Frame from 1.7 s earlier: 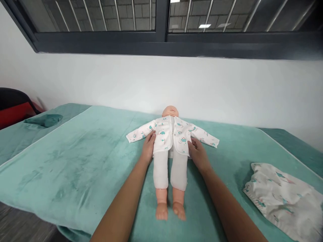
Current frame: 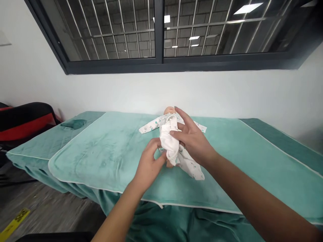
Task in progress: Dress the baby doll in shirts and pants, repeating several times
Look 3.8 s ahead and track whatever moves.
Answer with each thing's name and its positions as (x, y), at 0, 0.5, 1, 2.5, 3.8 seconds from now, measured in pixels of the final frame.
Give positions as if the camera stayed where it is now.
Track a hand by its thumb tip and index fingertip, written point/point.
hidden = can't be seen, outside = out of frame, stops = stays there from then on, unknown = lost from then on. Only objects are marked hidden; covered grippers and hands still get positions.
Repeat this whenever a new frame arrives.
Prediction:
white patterned baby pants: (176, 148) (161, 160) (169, 172) (176, 184) (178, 171)
left hand: (168, 153)/(170, 146) (150, 139)/(152, 134) (161, 154)/(162, 148) (178, 164)/(180, 166) (183, 155)/(181, 153)
right hand: (172, 133)/(172, 113) (171, 154)/(173, 155) (176, 141)/(182, 153) (183, 148)/(174, 150) unknown

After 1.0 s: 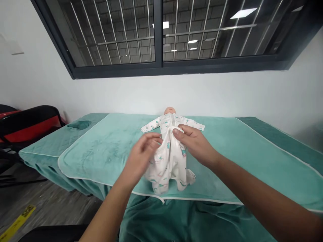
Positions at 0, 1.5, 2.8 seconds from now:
white patterned baby pants: (169, 161) (175, 173) (179, 161)
left hand: (160, 140)/(162, 137) (176, 153)/(179, 156) (182, 148)/(180, 147)
right hand: (172, 129)/(179, 141) (181, 140)/(173, 144) unknown

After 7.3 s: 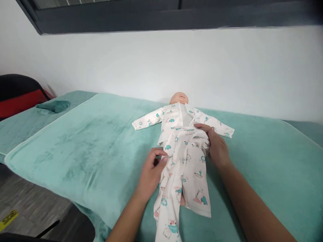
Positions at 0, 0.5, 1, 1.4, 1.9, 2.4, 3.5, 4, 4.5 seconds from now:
white patterned baby pants: (182, 171) (189, 178) (191, 183) (190, 183) (183, 184) (180, 186) (183, 179) stops
left hand: (167, 154)/(167, 154) (186, 198)/(174, 193) (186, 168)/(185, 147) (188, 161)/(182, 159) (172, 150)/(168, 152) (168, 154)/(161, 148) (175, 156)/(172, 147) (173, 154)/(172, 149) (173, 155)/(170, 147)
right hand: (205, 129)/(195, 130) (201, 131)/(202, 133) (197, 143)/(198, 143) (205, 134)/(206, 141) (179, 142)/(183, 142) (180, 176)/(178, 164) unknown

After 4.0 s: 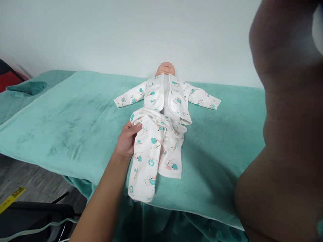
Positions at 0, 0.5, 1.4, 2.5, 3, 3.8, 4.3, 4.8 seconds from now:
white patterned baby pants: (156, 147) (155, 148) (154, 149) (154, 157) (170, 170) (163, 169) (155, 153) (155, 143)
left hand: (145, 125)/(146, 122) (144, 126)/(145, 121) (146, 135)/(146, 125) (146, 135)/(142, 133) (161, 185)/(161, 186) (144, 171)/(145, 174) (137, 136)/(136, 136) (139, 116)/(139, 113)

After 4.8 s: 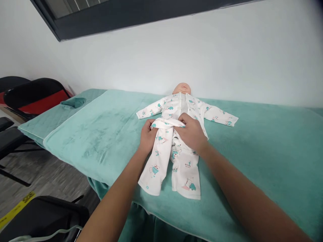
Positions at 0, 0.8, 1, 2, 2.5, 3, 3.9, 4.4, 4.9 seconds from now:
white patterned baby pants: (172, 155) (172, 160) (172, 160) (172, 163) (172, 159) (175, 155) (176, 148) stops
left hand: (158, 128)/(158, 126) (169, 124)/(172, 121) (160, 112)/(160, 114) (158, 146)/(161, 141) (160, 129)/(155, 130) (166, 110)/(163, 109) (166, 109)/(163, 115) (166, 108)/(165, 113) unknown
right hand: (178, 127)/(181, 127) (186, 119)/(188, 117) (197, 113)/(197, 109) (186, 142)/(185, 140) (187, 126)/(189, 125) (197, 113)/(193, 109) (195, 117)/(194, 119) (193, 119)/(195, 121) (193, 116)/(198, 115)

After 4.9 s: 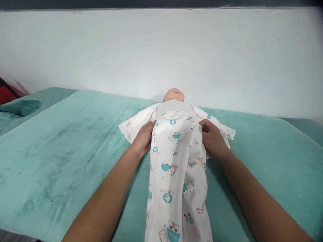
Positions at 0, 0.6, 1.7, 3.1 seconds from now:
white patterned baby pants: (178, 173) (175, 172) (178, 175) (180, 160)
right hand: (194, 133)/(200, 131) (194, 132)/(196, 125) (193, 117)/(191, 119) (190, 111)/(189, 108)

